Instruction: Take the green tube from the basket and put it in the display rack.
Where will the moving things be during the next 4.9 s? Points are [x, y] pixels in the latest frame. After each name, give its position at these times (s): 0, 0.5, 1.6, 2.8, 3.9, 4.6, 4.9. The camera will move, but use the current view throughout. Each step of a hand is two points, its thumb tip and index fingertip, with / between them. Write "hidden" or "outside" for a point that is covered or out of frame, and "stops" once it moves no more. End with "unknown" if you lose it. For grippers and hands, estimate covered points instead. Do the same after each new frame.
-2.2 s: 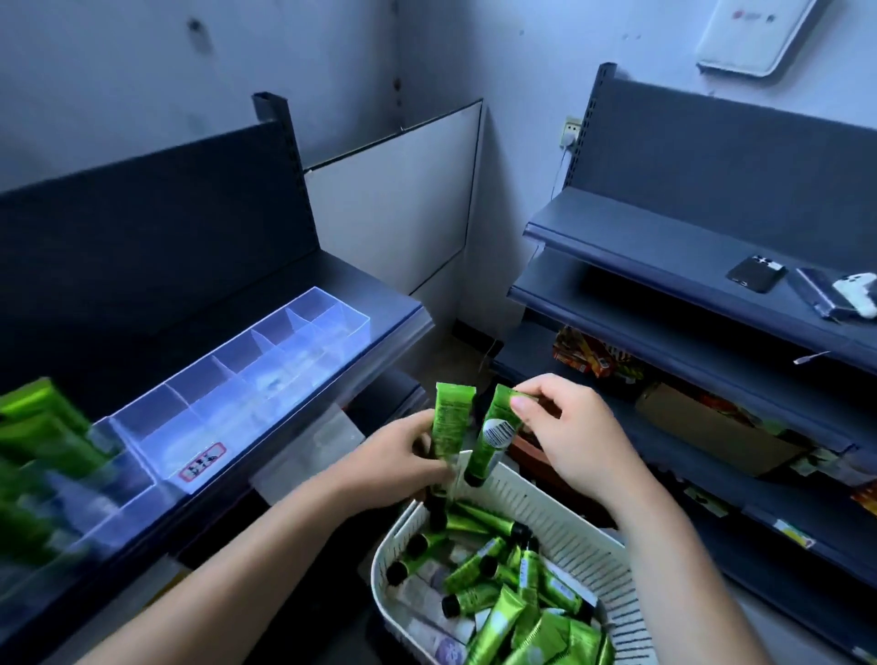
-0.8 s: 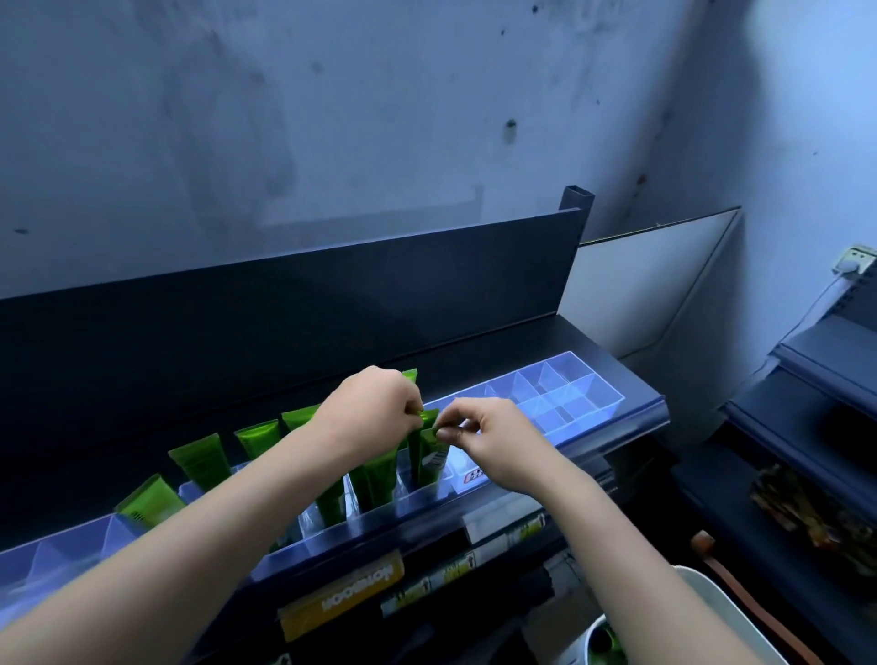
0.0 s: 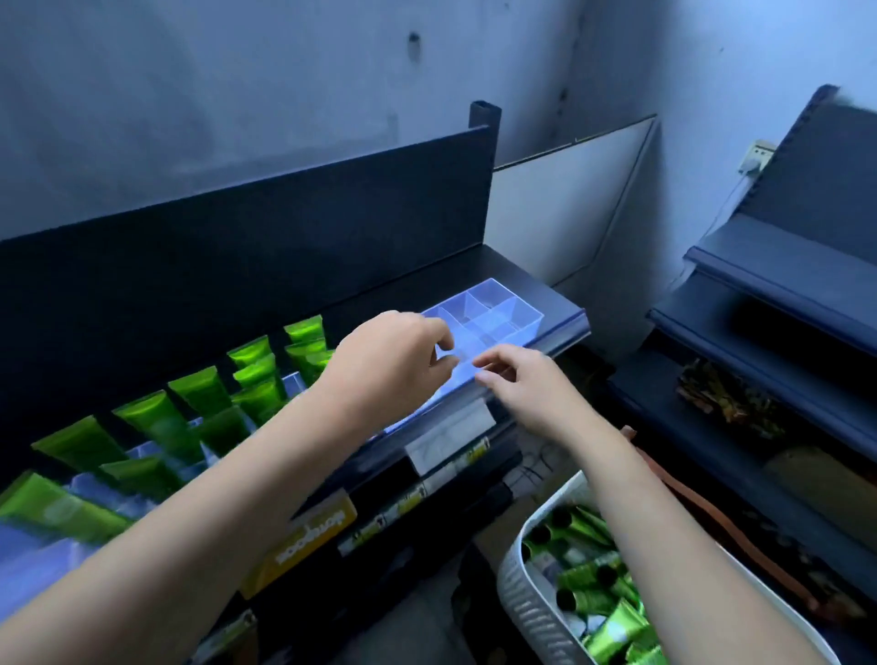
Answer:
green tube with black cap: hidden hidden [608, 496] [358, 310] hidden hidden hidden
green tube with black cap: hidden hidden [679, 507] [372, 325] hidden hidden hidden
left hand: [455, 351]/[448, 343] [603, 568]/[592, 564] [599, 537]/[601, 502] [355, 300]/[333, 297] [491, 319]/[475, 330] [599, 576]/[584, 573] [582, 590]/[580, 590]
right hand: [479, 376]/[473, 370] [656, 569]/[660, 584] [692, 472]/[695, 482] [389, 291]/[379, 296] [506, 368]/[499, 360] [647, 614]/[663, 627] [635, 619]/[657, 629]

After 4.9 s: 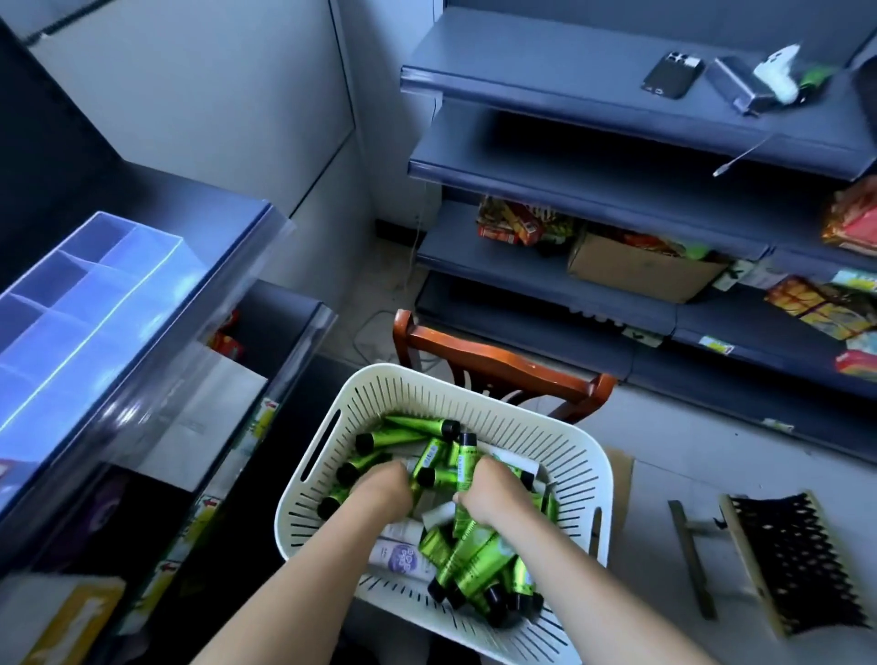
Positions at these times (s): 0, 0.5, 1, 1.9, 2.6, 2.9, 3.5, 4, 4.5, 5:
green tube with black cap: [411, 491] [351, 429] outside outside outside hidden hidden hidden hidden outside
green tube with black cap: [466, 469] [391, 409] [43, 286] outside outside outside stops
green tube with black cap: hidden hidden hidden hidden hidden hidden hidden hidden [391, 471] [388, 435]
green tube with black cap: hidden hidden hidden hidden hidden hidden [421, 438] [404, 427] [376, 443] [363, 361]
left hand: [402, 500]/[401, 500] [333, 416]/[323, 423] outside outside outside outside [382, 459]/[382, 455] [378, 464]/[374, 431] [388, 494]/[377, 493] [366, 475]/[368, 468]
right hand: [456, 495]/[478, 490] [370, 427]/[376, 397] [7, 317]/[36, 295] outside outside outside [454, 428]/[455, 433] [451, 436]/[439, 414] [420, 428]/[413, 427] [361, 352]/[387, 362]

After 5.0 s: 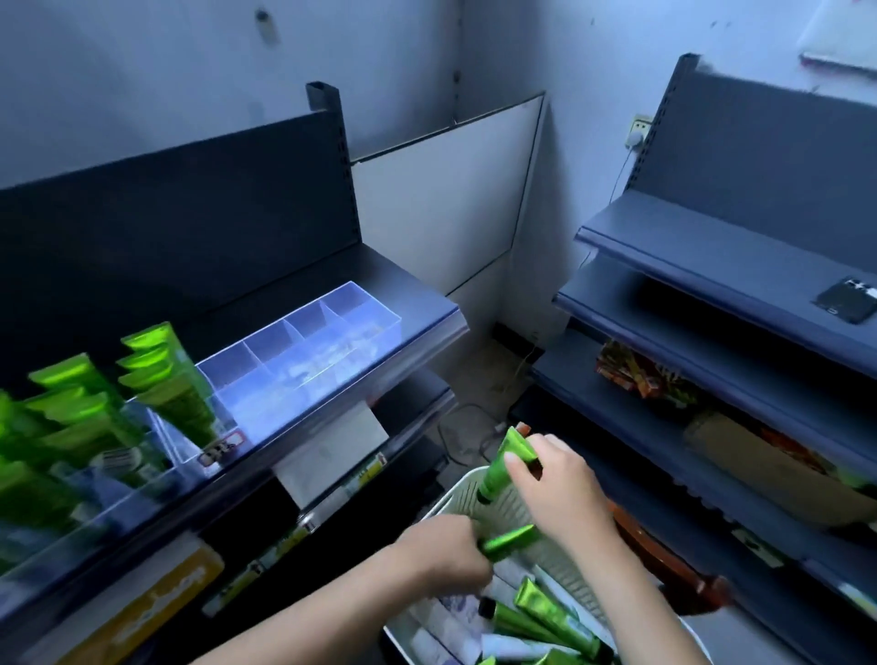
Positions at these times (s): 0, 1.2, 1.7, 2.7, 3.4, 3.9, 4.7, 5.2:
green tube with black cap: [504, 543] [196, 318] [207, 312] hidden hidden [201, 314] stops
green tube with black cap: [503, 466] [220, 340] [218, 353] [217, 339] stops
green tube with black cap: hidden hidden hidden hidden [498, 537] [352, 368] [199, 349] [213, 367]
green tube with black cap: hidden hidden hidden [526, 627] [512, 589] [457, 454] [250, 369] [243, 372]
left hand: [474, 572]/[471, 565] [183, 304]/[166, 307] [186, 310]/[180, 320] [469, 551]/[471, 548] [479, 569]/[475, 548] [360, 364]/[339, 382] [193, 328]/[173, 336] [218, 324]/[209, 330]
right hand: [507, 459]/[527, 477] [220, 317]/[208, 317] [216, 323]/[216, 321] [534, 592]/[534, 604] [511, 615]/[507, 594] [449, 447]/[444, 446] [259, 347]/[259, 359] [241, 343]/[231, 346]

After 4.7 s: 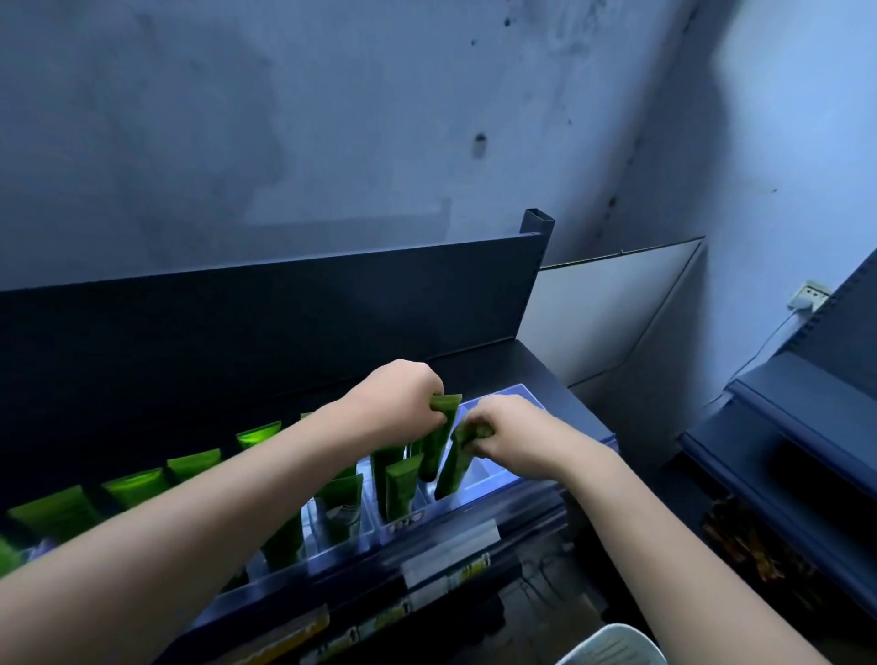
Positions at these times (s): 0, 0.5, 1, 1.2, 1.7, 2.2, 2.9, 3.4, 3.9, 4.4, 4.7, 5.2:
green tube with black cap: outside outside outside outside outside outside [628, 617] [488, 362] [462, 380] [458, 383] [459, 387] [460, 394]
green tube with black cap: hidden hidden hidden hidden hidden outside outside [519, 412] [472, 411] stops
left hand: [429, 413]/[416, 417] [447, 413]/[434, 415] [521, 441]/[510, 442] [588, 514]/[567, 513] outside outside [633, 624]/[634, 612] [493, 339]/[486, 336] [463, 362]/[460, 360] [460, 381]/[452, 380] [480, 360]/[467, 367] [683, 607]/[664, 598]
right hand: [472, 443]/[469, 454] [461, 436]/[449, 434] [512, 468]/[507, 446] [568, 543]/[568, 526] outside outside [694, 646]/[693, 655] [545, 382]/[538, 381] [489, 385]/[472, 384] [480, 393]/[464, 388] [501, 410]/[493, 387] outside

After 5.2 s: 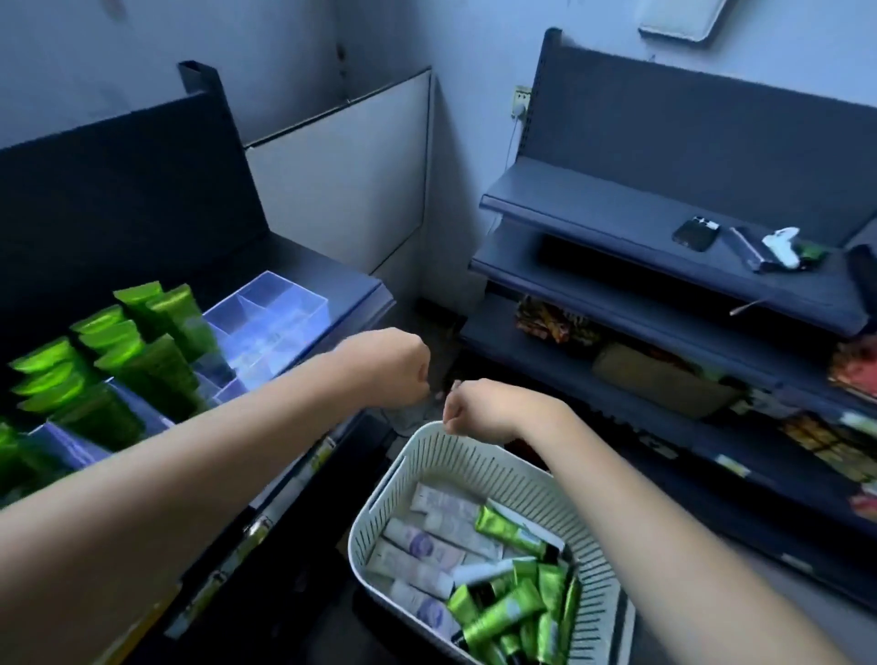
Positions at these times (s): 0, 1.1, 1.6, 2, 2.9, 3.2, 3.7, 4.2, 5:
green tube with black cap: [514, 533] [515, 537] [459, 497] [273, 316] [190, 337] [190, 336] hidden hidden hidden
green tube with black cap: [525, 576] [531, 585] [491, 532] [342, 373] [212, 340] stops
green tube with black cap: [499, 617] [499, 617] [499, 617] [499, 617] [499, 617] [499, 617] [499, 617] [499, 617] [511, 597]
left hand: [423, 382]/[414, 384] [507, 557]/[499, 520] [454, 504]/[435, 497] [262, 294]/[241, 301] [167, 299]/[167, 307] [174, 298]/[164, 311] [284, 302]/[284, 307] [477, 540]/[459, 540] [504, 633]/[498, 611]
right hand: [452, 428]/[460, 437] [528, 576]/[532, 563] [482, 503]/[487, 501] [360, 335]/[362, 346] [224, 308]/[206, 315] [213, 307]/[193, 312] [352, 348]/[350, 337] [508, 559]/[515, 557] [530, 581]/[521, 563]

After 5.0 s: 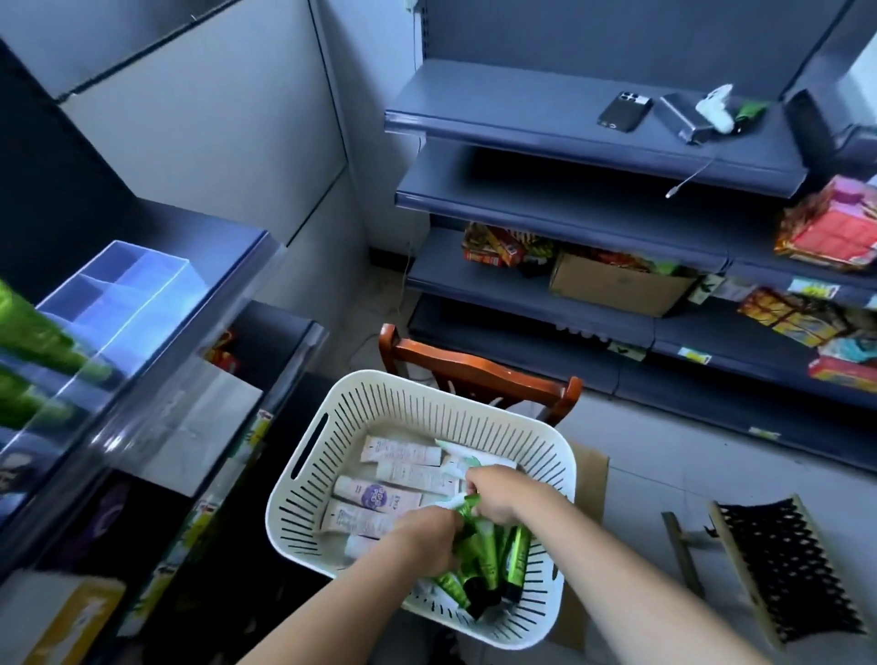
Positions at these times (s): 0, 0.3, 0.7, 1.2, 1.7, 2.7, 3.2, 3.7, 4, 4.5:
green tube with black cap: [459, 528] [390, 496] [48, 292] outside outside stops
green tube with black cap: [485, 542] [462, 513] [231, 333] outside [16, 266] [36, 268] stops
green tube with black cap: [449, 587] [449, 587] [449, 587] [449, 587] [449, 587] [449, 587] [449, 587] [430, 581] [432, 580] [292, 418]
green tube with black cap: hidden hidden hidden hidden hidden [464, 517] [464, 517] [465, 519] [463, 515] [383, 403]
left hand: [457, 562]/[452, 542] [400, 485]/[393, 481] [14, 257]/outside outside outside [293, 313]/[283, 323] [417, 509]/[420, 497] [405, 568]/[425, 543] [408, 556]/[413, 550] [298, 400]/[286, 402]
right hand: [480, 508]/[472, 493] [448, 483]/[445, 485] [258, 291]/[247, 292] outside [28, 230]/[15, 246] [368, 357]/[359, 367] [490, 498]/[486, 489] [511, 505]/[499, 484] [491, 505]/[497, 485] [397, 379]/[401, 390]

